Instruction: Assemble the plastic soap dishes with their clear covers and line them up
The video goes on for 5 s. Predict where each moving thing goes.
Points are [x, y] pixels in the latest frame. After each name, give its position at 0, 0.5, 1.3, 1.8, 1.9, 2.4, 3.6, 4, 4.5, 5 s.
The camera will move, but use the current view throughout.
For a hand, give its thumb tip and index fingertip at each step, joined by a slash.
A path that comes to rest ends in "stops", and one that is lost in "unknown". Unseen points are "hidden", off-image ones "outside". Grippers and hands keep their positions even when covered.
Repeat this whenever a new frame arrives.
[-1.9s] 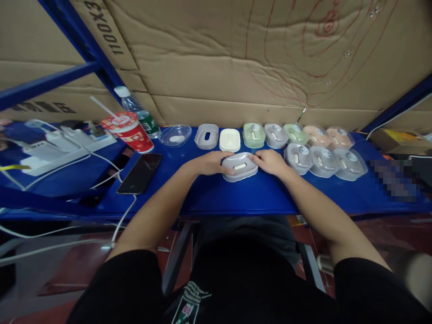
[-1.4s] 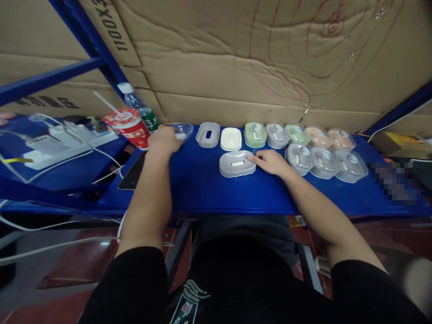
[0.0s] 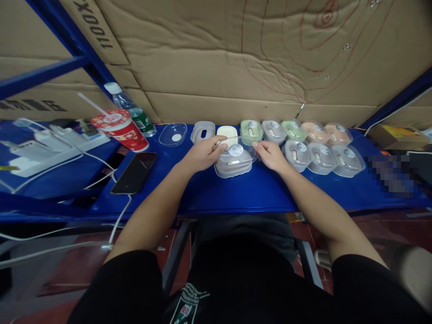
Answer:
gray soap dish with cream base: [234, 167] [234, 165] [237, 164] [251, 168] [252, 167] [273, 161] [277, 157] stops
clear plastic cover: [236, 151] [234, 160] [237, 159] [251, 162] [252, 162] [273, 156] [278, 153] stops
cream soap dish base: [227, 135] [227, 135] [227, 135] [227, 135] [227, 135] [226, 145] [226, 164] [227, 163] [227, 167] [229, 171]
gray slotted soap tray: [203, 133] [203, 133] [203, 133] [203, 133] [203, 133] [203, 133] [205, 135] [221, 129] [232, 148] [229, 162]
left hand: [226, 145]/[227, 140] [224, 154]/[222, 159] [228, 153]/[220, 163] [231, 150]/[229, 157] [228, 149]/[227, 149] [231, 159]/[230, 145] [211, 152]/[207, 146] [217, 144]/[208, 138] [218, 140]/[211, 150] [219, 156]/[210, 164]
right hand: [251, 141]/[256, 156] [244, 150]/[256, 162] [248, 144]/[258, 158] [236, 186]/[231, 173] [239, 186]/[239, 177] [253, 162]/[260, 162] [238, 171]/[233, 163] [236, 166]/[234, 146] [237, 157]/[247, 127] [232, 175]/[234, 149]

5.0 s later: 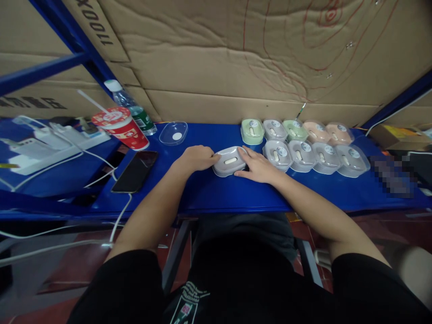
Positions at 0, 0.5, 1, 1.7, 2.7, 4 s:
gray slotted soap tray: [230, 161] [230, 159] [232, 159] [230, 160] [229, 159] [228, 132]
clear plastic cover: [174, 133] [175, 132] [225, 124] [230, 152] [229, 154] [228, 128]
left hand: [220, 155]/[211, 163] [187, 147]/[180, 143] [213, 133]/[208, 125] [218, 139]/[224, 141] [227, 149]/[223, 147] [230, 144]/[223, 126]
right hand: [233, 174]/[236, 148] [233, 171]/[236, 148] [239, 157]/[251, 124] [236, 164]/[234, 142] [234, 167]/[234, 142] [234, 173]/[229, 154]

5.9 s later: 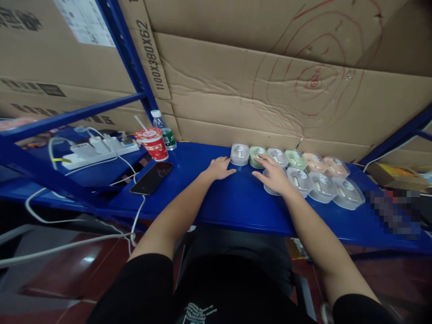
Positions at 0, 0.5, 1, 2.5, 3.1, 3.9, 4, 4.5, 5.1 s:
left hand: [237, 170]/[233, 159] [240, 170]/[235, 151] [240, 171]/[232, 151] [238, 172]/[232, 152] [239, 171]/[231, 157] [238, 172]/[232, 160] [238, 172]/[231, 161] [236, 172]/[233, 163] [237, 172]/[234, 164]
right hand: [254, 173]/[252, 159] [248, 181]/[245, 168] [246, 181]/[241, 171] [244, 186]/[239, 176] [244, 187]/[239, 177] [250, 180]/[247, 170] [249, 182]/[246, 172] [250, 184]/[248, 171] [249, 186]/[246, 174]

